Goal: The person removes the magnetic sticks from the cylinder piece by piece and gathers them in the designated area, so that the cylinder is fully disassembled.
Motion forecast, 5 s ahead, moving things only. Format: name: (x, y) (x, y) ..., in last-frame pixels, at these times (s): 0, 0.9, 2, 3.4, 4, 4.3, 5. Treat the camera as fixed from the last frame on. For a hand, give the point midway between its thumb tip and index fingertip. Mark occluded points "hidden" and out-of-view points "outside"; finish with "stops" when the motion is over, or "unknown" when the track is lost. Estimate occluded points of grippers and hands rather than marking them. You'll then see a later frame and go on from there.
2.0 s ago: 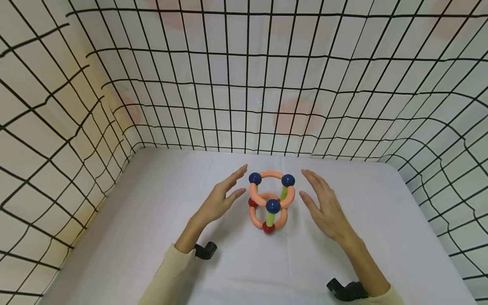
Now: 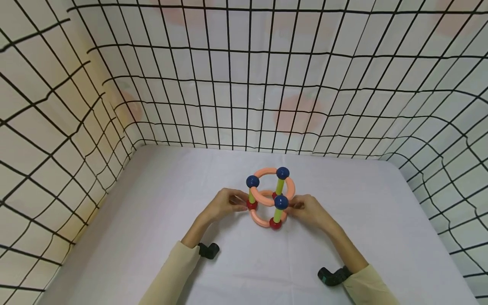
curved peach magnetic stick: (262, 199) (266, 200) (272, 202) stops
left hand: (252, 204) (253, 205) (269, 186) (282, 203) (280, 203) stops
right hand: (288, 210) (289, 208) (298, 184) (289, 199) stops

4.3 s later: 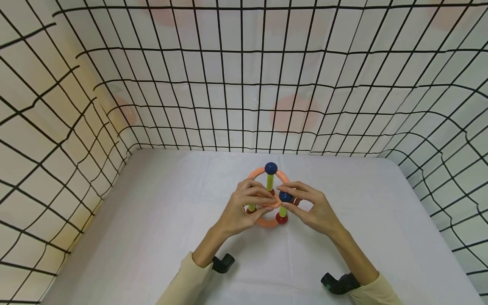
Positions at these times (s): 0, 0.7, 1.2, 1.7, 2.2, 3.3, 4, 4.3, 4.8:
left hand: (278, 207) (276, 208) (273, 206) (271, 204) (272, 201) (256, 196) (256, 201) stops

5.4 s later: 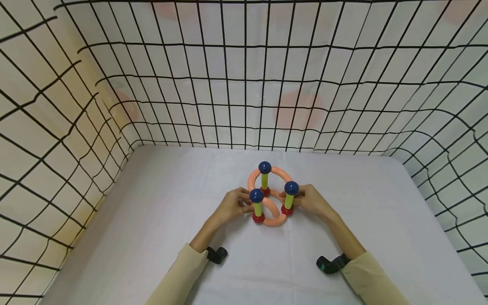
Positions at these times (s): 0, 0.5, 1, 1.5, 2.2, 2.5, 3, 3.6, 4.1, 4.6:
curved peach magnetic stick: (271, 205) (276, 204) (278, 205) (278, 205) (281, 205) (284, 205) (285, 204) (298, 191) (321, 180) (326, 189)
left hand: (259, 205) (260, 208) (245, 185) (270, 200) stops
right hand: (288, 198) (287, 195) (305, 178) (294, 198) (283, 206) (285, 205) (289, 204) (303, 194) (324, 179) (328, 187)

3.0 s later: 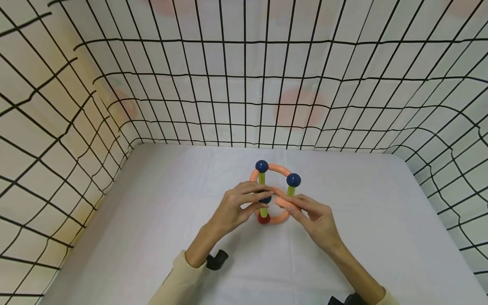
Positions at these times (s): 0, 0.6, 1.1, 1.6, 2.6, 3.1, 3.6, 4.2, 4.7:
curved peach magnetic stick: (285, 203) (298, 190) (322, 178) (327, 188) (327, 191) stops
left hand: (274, 201) (273, 201) (273, 201) (273, 201) (274, 201) (273, 200) (274, 200) (269, 196) (240, 173)
right hand: (289, 204) (304, 193) (325, 178) (329, 186) (331, 189) (329, 190) (329, 190) (330, 186) (317, 190)

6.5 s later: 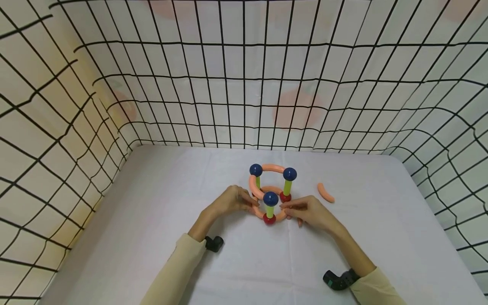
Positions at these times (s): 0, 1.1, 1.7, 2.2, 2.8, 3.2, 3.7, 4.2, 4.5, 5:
curved peach magnetic stick: (254, 188) (259, 194) (262, 199) (262, 199) (262, 199) (262, 199) (263, 201) stops
left hand: (260, 208) (261, 209) (263, 217) (250, 203) (250, 181) (269, 196) (274, 202) stops
right hand: (287, 210) (289, 207) (289, 205) (290, 197) (293, 187) (288, 194) (284, 199) stops

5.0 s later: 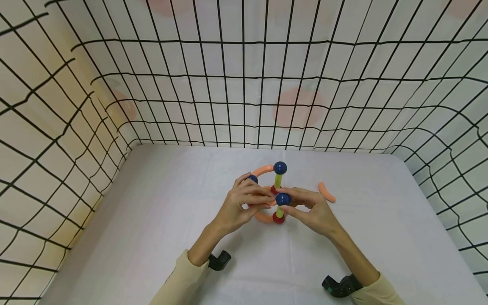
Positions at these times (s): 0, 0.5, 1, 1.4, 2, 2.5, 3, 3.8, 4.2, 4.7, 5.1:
curved peach magnetic stick: (265, 202) (264, 202) (263, 202) (263, 202) (258, 200) stops
left hand: (274, 204) (275, 204) (273, 203) (273, 205) (271, 202) (272, 200) (273, 200) (275, 200) (279, 198) (282, 208) (285, 206)
right hand: (284, 200) (284, 201) (287, 197) (285, 198) (284, 198) (285, 197) (285, 197) (286, 196) (296, 191) stops

